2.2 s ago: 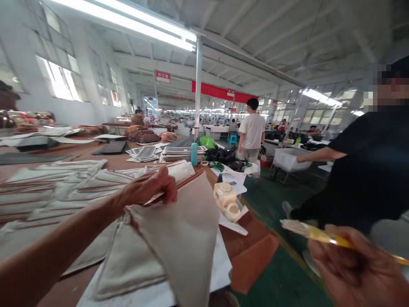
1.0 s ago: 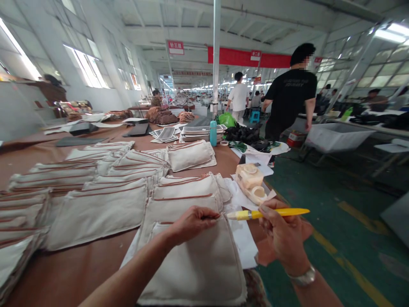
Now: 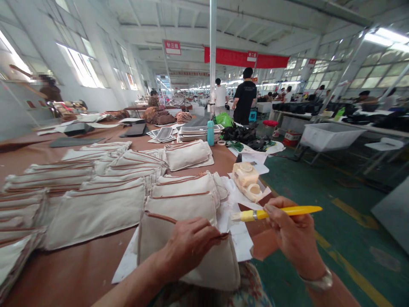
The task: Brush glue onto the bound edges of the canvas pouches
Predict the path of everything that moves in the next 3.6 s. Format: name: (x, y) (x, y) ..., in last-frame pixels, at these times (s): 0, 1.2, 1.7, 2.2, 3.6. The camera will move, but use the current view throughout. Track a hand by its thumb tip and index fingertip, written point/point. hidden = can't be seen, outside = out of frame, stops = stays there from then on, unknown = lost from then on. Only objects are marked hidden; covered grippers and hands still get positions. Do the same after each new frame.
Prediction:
yellow-handled glue brush: (276, 213) hidden hidden (293, 224) (291, 193)
canvas pouch with brown trim: (189, 252) (59, 282) (88, 225) (105, 219) (105, 219)
canvas pouch with brown trim: (179, 209) (179, 209) (179, 209) (185, 214) (217, 232)
left hand: (216, 238)/(217, 240) (121, 245)/(117, 246) (134, 185)/(136, 176) (203, 198)/(201, 196) (222, 208)/(225, 208)

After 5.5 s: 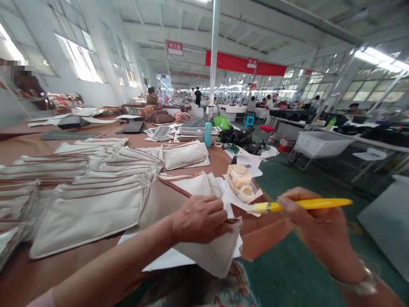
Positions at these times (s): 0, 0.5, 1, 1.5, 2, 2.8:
yellow-handled glue brush: (299, 205) (329, 215) (271, 190) (260, 186) (277, 191) (277, 204)
canvas pouch with brown trim: (189, 226) (208, 226) (208, 242) (211, 229) (203, 232) (196, 257)
left hand: (233, 227)/(222, 223) (183, 164)/(176, 184) (226, 214)/(224, 212) (222, 208)/(215, 212) (218, 207)/(213, 213) (215, 229)/(212, 234)
right hand: (278, 199)/(278, 207) (326, 207)/(326, 216) (267, 184)/(267, 190) (255, 182)/(256, 187) (274, 185)/(270, 189) (260, 199)/(259, 206)

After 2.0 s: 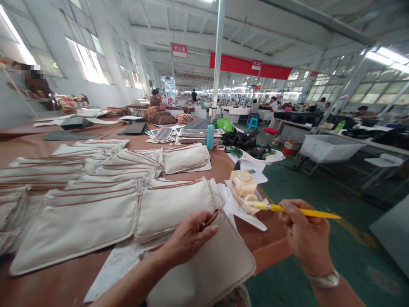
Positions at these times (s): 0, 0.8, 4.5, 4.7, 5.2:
yellow-handled glue brush: (291, 210) (297, 237) hidden hidden (276, 231)
canvas pouch with brown trim: (201, 264) (191, 301) (62, 263) stops
canvas pouch with brown trim: (173, 209) (173, 209) (178, 225) (181, 224) (183, 227)
left hand: (220, 228)/(214, 233) (216, 258)/(212, 264) (185, 219)/(184, 220) (197, 204)/(194, 205) (205, 219)/(202, 223)
right hand: (287, 203)/(282, 207) (273, 227)/(272, 237) unknown

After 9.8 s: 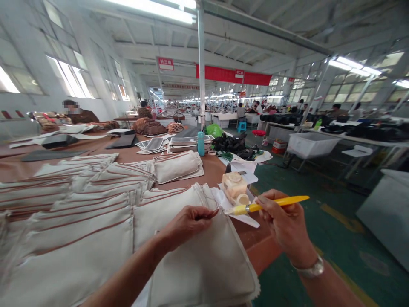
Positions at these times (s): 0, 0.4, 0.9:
yellow-handled glue brush: (267, 205) (269, 214) (304, 227)
canvas pouch with brown trim: (203, 260) (203, 278) (172, 244)
left hand: (216, 223)/(219, 223) (217, 235)/(221, 240) (212, 264)/(217, 259)
right hand: (258, 198)/(259, 207) (257, 205)/(258, 217) (290, 218)/(289, 224)

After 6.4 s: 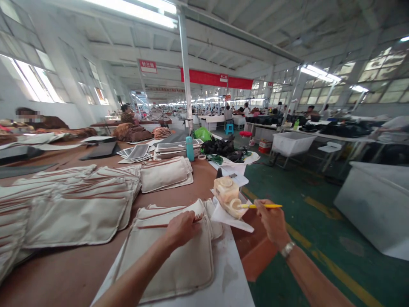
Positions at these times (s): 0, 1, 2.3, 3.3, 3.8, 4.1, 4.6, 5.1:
yellow-handled glue brush: (259, 206) (256, 206) (249, 236) (272, 274) (292, 215) (252, 202) (248, 204) (262, 208)
canvas pouch with brown trim: (166, 258) (166, 267) (169, 275) (132, 286) (200, 254) (174, 273) (176, 275) (181, 275)
left hand: (197, 224)/(195, 226) (189, 229)/(186, 231) (188, 261)/(191, 264) (190, 281)/(185, 286) (198, 236)/(191, 230) (138, 233)/(146, 234) (188, 219)/(185, 228) (196, 226)/(196, 228)
right hand: (256, 201)/(256, 207) (251, 203)/(252, 207) (238, 231)/(238, 236) (243, 273)/(245, 285) (281, 209)/(280, 215) (247, 197)/(250, 203) (244, 201)/(246, 205) (255, 205)/(254, 209)

